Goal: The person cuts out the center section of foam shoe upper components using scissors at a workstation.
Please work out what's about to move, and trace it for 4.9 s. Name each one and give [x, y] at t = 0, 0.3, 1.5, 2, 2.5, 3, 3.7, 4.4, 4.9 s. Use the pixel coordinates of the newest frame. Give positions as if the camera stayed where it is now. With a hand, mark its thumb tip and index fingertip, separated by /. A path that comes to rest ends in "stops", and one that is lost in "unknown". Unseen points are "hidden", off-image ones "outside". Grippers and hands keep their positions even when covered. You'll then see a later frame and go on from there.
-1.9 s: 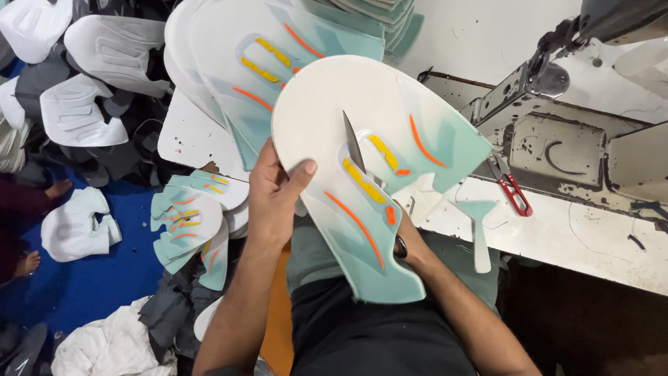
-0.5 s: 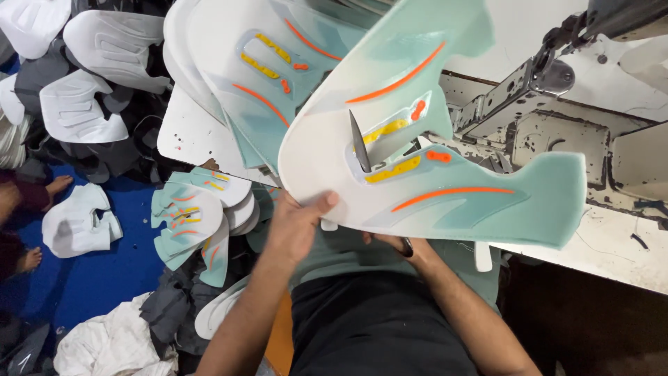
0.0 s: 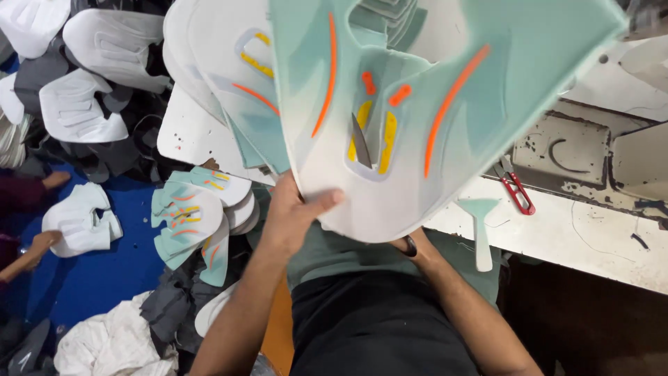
large black-handled scissors: [363, 151] [365, 154] [375, 154] [379, 157] [386, 163] [389, 166] [384, 162] [394, 161] [396, 159]
mint and white foam shoe upper: [381, 127] [371, 126] [373, 148] [378, 159] [385, 176] [382, 186] [377, 195] [12, 163] [202, 215]
left hand: [341, 195]/[333, 161] [330, 178]/[320, 154] [340, 177]/[336, 158] [338, 170]/[334, 151] [344, 181]/[344, 167] [342, 179]/[343, 172] [335, 180]/[337, 165] outside [192, 135]/[154, 130]
right hand: [364, 226]/[365, 211] [373, 223]/[372, 201] [391, 237]/[390, 227] [396, 240]/[396, 226] [401, 240]/[401, 220] [390, 225]/[392, 196] [399, 214]/[400, 193] [383, 189]/[389, 203] [385, 185]/[391, 199]

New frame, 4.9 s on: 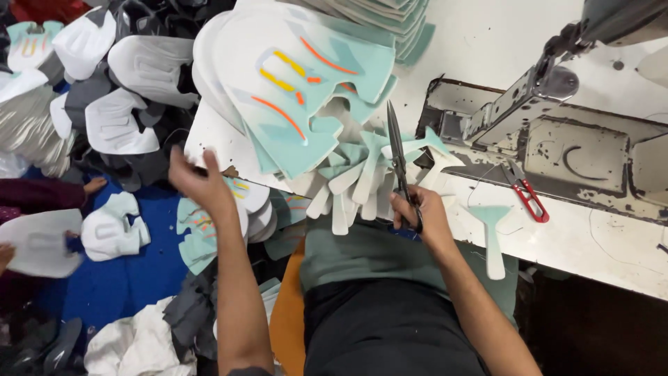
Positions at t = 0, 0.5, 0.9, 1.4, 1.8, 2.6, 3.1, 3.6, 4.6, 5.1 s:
large black-handled scissors: [401, 171] [398, 179] [396, 184] [381, 180] [388, 186] [395, 200] [391, 204] [379, 205] [381, 200] [366, 178]
mint and white foam shoe upper: [290, 79] [289, 87] [301, 102] [332, 108] [344, 117] [362, 136] [361, 142] [352, 133] [355, 160] [352, 172]
left hand: [211, 152]/[177, 148] [284, 123]/[225, 101] [284, 159]/[269, 135] [324, 172]/[316, 155] [337, 181]/[329, 163] [334, 182]/[334, 166] [329, 183]/[333, 169] [319, 154]/[297, 135] [324, 154]/[311, 127] [323, 179]/[310, 157]
right hand: [391, 196]/[397, 210] [388, 204]/[395, 218] [389, 210]/[392, 220] [380, 242]/[378, 212] [384, 238]/[381, 232] [401, 238]/[402, 235] [395, 239]/[400, 239] [377, 235]/[377, 240] [376, 231]/[382, 233] [367, 232]/[364, 218]

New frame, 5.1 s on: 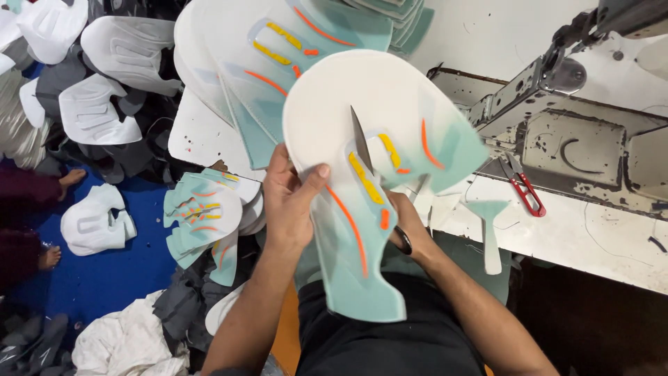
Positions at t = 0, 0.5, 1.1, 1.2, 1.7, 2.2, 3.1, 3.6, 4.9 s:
large black-handled scissors: [368, 167] [352, 154] [355, 156] [355, 153] [353, 155] [359, 158] [374, 151] [376, 155] [386, 165]
mint and white foam shoe upper: [374, 167] [371, 166] [386, 158] [386, 150] [385, 149] [383, 138] [363, 129] [370, 146] [386, 183]
left hand: [326, 168]/[313, 143] [317, 173]/[306, 153] [313, 178]/[303, 154] [317, 180]/[305, 156] [320, 189]/[313, 167] [330, 192]/[315, 156] [327, 169]/[316, 147] [335, 180]/[325, 158] [343, 186]/[340, 168]
right hand: [368, 223]/[364, 208] [362, 219]/[355, 205] [365, 228]/[353, 222] [366, 230]/[353, 226] [364, 230]/[362, 230] [364, 231]/[364, 228] [385, 231]/[377, 219] [382, 225]/[383, 202] [398, 206]/[398, 177]

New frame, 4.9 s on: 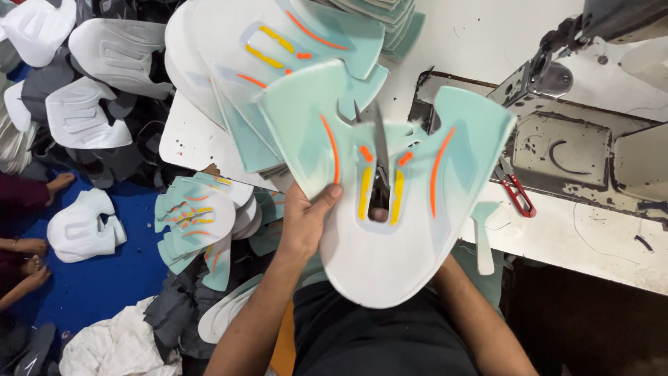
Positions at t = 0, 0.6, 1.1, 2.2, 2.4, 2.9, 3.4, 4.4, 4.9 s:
large black-handled scissors: [382, 167] [385, 170] [386, 169] [391, 170] [386, 176] [375, 168] [379, 169] [392, 190] [386, 192]
mint and white foam shoe upper: [382, 186] [372, 203] [70, 142] [193, 217] stops
mint and white foam shoe upper: [276, 47] [276, 47] [276, 47] [289, 45] [208, 32] [325, 90] [338, 93] [359, 126] [360, 130]
left hand: [340, 188]/[337, 171] [334, 191]/[333, 162] [48, 189]/[9, 178] [275, 99]/[229, 76] [251, 131]/[195, 108] [320, 180]/[313, 155] [332, 176]/[329, 157] [328, 172]/[330, 159] [319, 166]/[318, 146]
right hand: [394, 208]/[393, 179] [393, 210]/[395, 183] [376, 203]/[382, 213] [381, 201]/[387, 214] [379, 209]/[382, 214] [369, 239]/[364, 210] [378, 229]/[380, 210] [392, 230]/[386, 221] [388, 227]/[390, 216]

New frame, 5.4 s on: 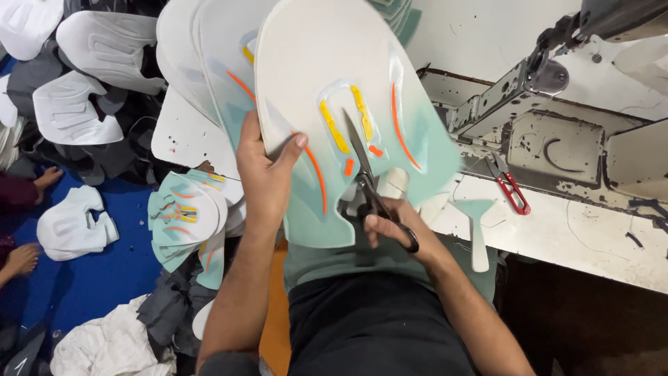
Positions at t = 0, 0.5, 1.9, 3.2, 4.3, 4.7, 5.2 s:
large black-handled scissors: [369, 186] [373, 194] [354, 161] [342, 148] [361, 146] [368, 147] [366, 151]
mint and white foam shoe upper: [348, 123] [362, 149] [365, 171] [377, 145] [367, 118] [359, 122] [364, 135]
left hand: [304, 135]/[286, 116] [322, 154]/[305, 125] [317, 164]/[306, 140] [293, 173]/[289, 150] [330, 188]/[319, 158] [327, 176]/[317, 156] [332, 185]/[323, 161]
right hand: [364, 221]/[372, 228] [366, 224]/[369, 225] [360, 226]/[358, 214] [353, 230]/[352, 233] [368, 218]/[366, 202] [372, 222]/[372, 199] [375, 220]/[372, 195]

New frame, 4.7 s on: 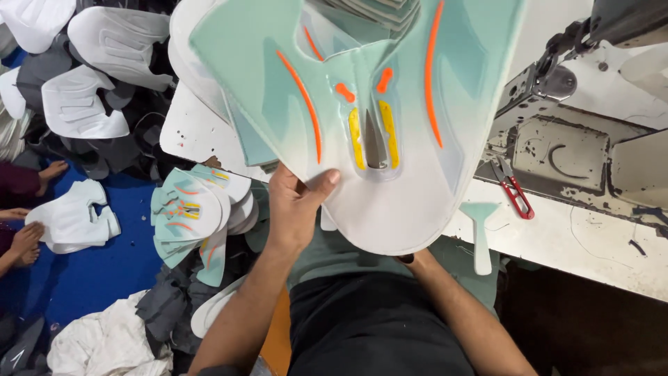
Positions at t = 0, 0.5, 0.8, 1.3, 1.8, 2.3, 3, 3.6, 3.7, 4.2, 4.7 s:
large black-handled scissors: [376, 149] [375, 153] [380, 158] [388, 168] [389, 166] [386, 165] [383, 175] [392, 166] [394, 168] [390, 177] [378, 172]
mint and white foam shoe upper: [371, 123] [374, 137] [379, 152] [394, 179] [380, 193] [376, 200] [82, 132] [197, 213] stops
mint and white foam shoe upper: [288, 56] [288, 56] [288, 56] [288, 56] [288, 56] [288, 56] [288, 56] [288, 56] [288, 56] [285, 53] [340, 90]
left hand: [338, 176]/[328, 155] [341, 185]/[334, 161] [335, 170]/[333, 154] [351, 188]/[352, 175] [335, 182]/[334, 163] [336, 189]/[340, 166] [41, 182]/[7, 159] [195, 134]/[154, 125] [266, 94]/[192, 72] [286, 138]/[263, 109] [326, 158]/[317, 134]
right hand: [377, 224]/[378, 201] [382, 223]/[379, 197] [385, 215]/[378, 191] [383, 218]/[381, 187] [390, 217]/[390, 187] [386, 214]/[390, 186] [374, 204]/[384, 217] [381, 195]/[385, 210] [383, 199]/[387, 213] [381, 209]/[384, 216] [375, 238]/[372, 204]

